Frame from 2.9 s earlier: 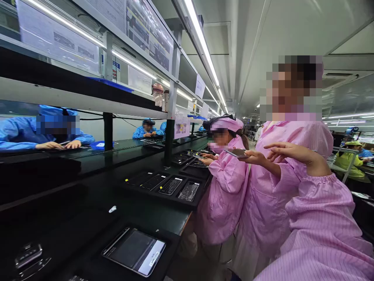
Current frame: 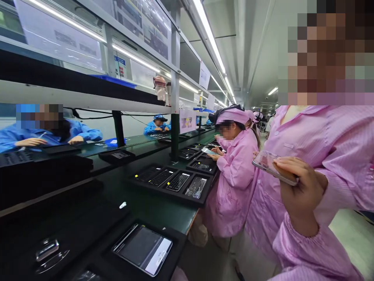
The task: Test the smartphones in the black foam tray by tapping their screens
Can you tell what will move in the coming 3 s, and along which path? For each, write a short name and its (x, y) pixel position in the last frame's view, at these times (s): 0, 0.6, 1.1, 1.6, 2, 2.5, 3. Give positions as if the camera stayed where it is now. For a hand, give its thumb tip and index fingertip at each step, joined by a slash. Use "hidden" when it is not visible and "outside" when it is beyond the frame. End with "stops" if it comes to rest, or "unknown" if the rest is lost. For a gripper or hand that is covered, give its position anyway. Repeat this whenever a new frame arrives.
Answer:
smartphone with barcode sticker: (275, 168) (251, 172) (131, 280) outside outside outside outside
right hand: (280, 172)/(276, 168) (265, 178)/(256, 175) outside outside unknown

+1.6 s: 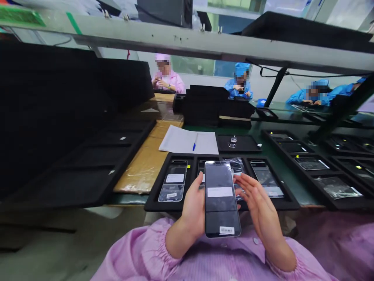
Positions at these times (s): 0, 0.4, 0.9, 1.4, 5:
left hand: (207, 173)/(231, 178) (206, 176)/(224, 174) (203, 174)/(223, 173) (205, 173)/(223, 169) unknown
right hand: (253, 188)/(243, 177) (224, 198)/(230, 173) (225, 192)/(229, 173) (227, 189)/(230, 172) (227, 174)/(218, 182)

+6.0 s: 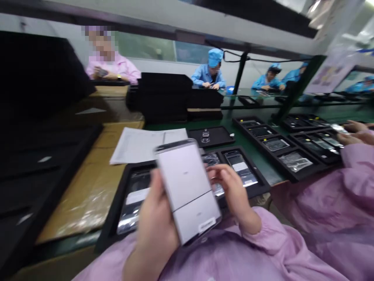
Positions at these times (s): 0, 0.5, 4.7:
smartphone with barcode sticker: (187, 190) (203, 192) hidden
left hand: (179, 166)/(202, 166) (185, 172)/(205, 165) unknown
right hand: (219, 171)/(208, 173) (208, 196)/(213, 165) (258, 163)/(259, 161)

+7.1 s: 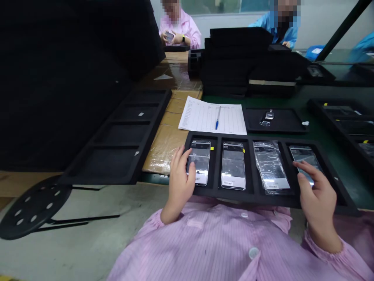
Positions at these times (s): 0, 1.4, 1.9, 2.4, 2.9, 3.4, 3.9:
left hand: (191, 163)/(193, 150) (196, 160)/(194, 148) (206, 155)/(193, 131) (219, 165)/(225, 145) (225, 174)/(232, 157) (220, 164)/(223, 145) (220, 164)/(225, 150)
right hand: (301, 174)/(296, 164) (301, 171)/(302, 162) (323, 168)/outside (282, 167)/(288, 148) (275, 173)/(271, 159) (289, 165)/(282, 157) (273, 145)/(274, 150)

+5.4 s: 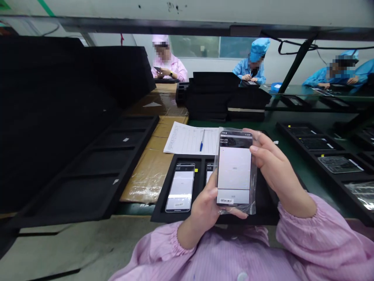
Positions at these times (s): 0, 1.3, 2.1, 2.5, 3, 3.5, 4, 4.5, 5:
smartphone with white test screen: (234, 169) (237, 168) (239, 169) (243, 172) (243, 172) (243, 177) (244, 182) (240, 179) (241, 181)
clear plastic sleeve: (235, 172) (238, 170) (239, 171) (244, 174) (244, 174) (243, 180) (245, 185) (238, 202) (247, 238)
left hand: (220, 188)/(231, 162) (223, 207)/(234, 167) (226, 210)/(238, 168) (233, 216)/(240, 169) (242, 220)/(240, 170) (237, 212)/(238, 172) (239, 219)/(239, 176) (233, 215)/(235, 177) (241, 220)/(235, 175)
right hand: (247, 145)/(243, 132) (236, 191)/(246, 147) (234, 194)/(248, 150) (246, 185)/(267, 148) (233, 190)/(264, 149) (256, 182)/(258, 152) (270, 147)/(263, 146) (260, 222)/(260, 225) (294, 280)/outside

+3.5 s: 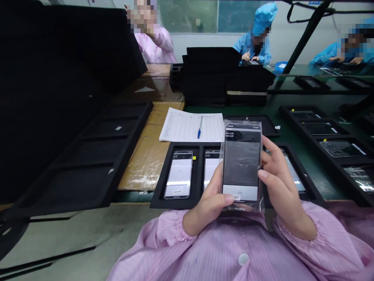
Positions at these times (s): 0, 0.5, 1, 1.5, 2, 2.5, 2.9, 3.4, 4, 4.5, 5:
smartphone with white test screen: (242, 164) (243, 169) (239, 166) (240, 168) (241, 168) (240, 166) (239, 169) (241, 171) (241, 174) (240, 173) (247, 145)
clear plastic sleeve: (242, 167) (245, 173) (237, 190) (246, 224) (244, 227) (239, 224) (242, 230) (244, 230) (263, 243) (264, 235) (254, 209)
left hand: (236, 199)/(237, 159) (238, 207)/(238, 163) (232, 202)/(234, 164) (239, 207)/(234, 163) (239, 207)/(234, 162) (241, 204)/(232, 161) (242, 208)/(233, 163) (242, 212)/(235, 164) (232, 214)/(237, 166) (222, 199)/(237, 166) (228, 155)/(242, 134)
right hand: (257, 169)/(260, 137) (273, 132)/(266, 131) (260, 209)/(260, 214) (295, 268)/(298, 269) (283, 271)/(287, 276) (272, 273)/(268, 280) (273, 276)/(269, 280) (267, 274)/(259, 276) (287, 263)/(294, 267) (286, 243)/(293, 249) (277, 213)/(281, 223)

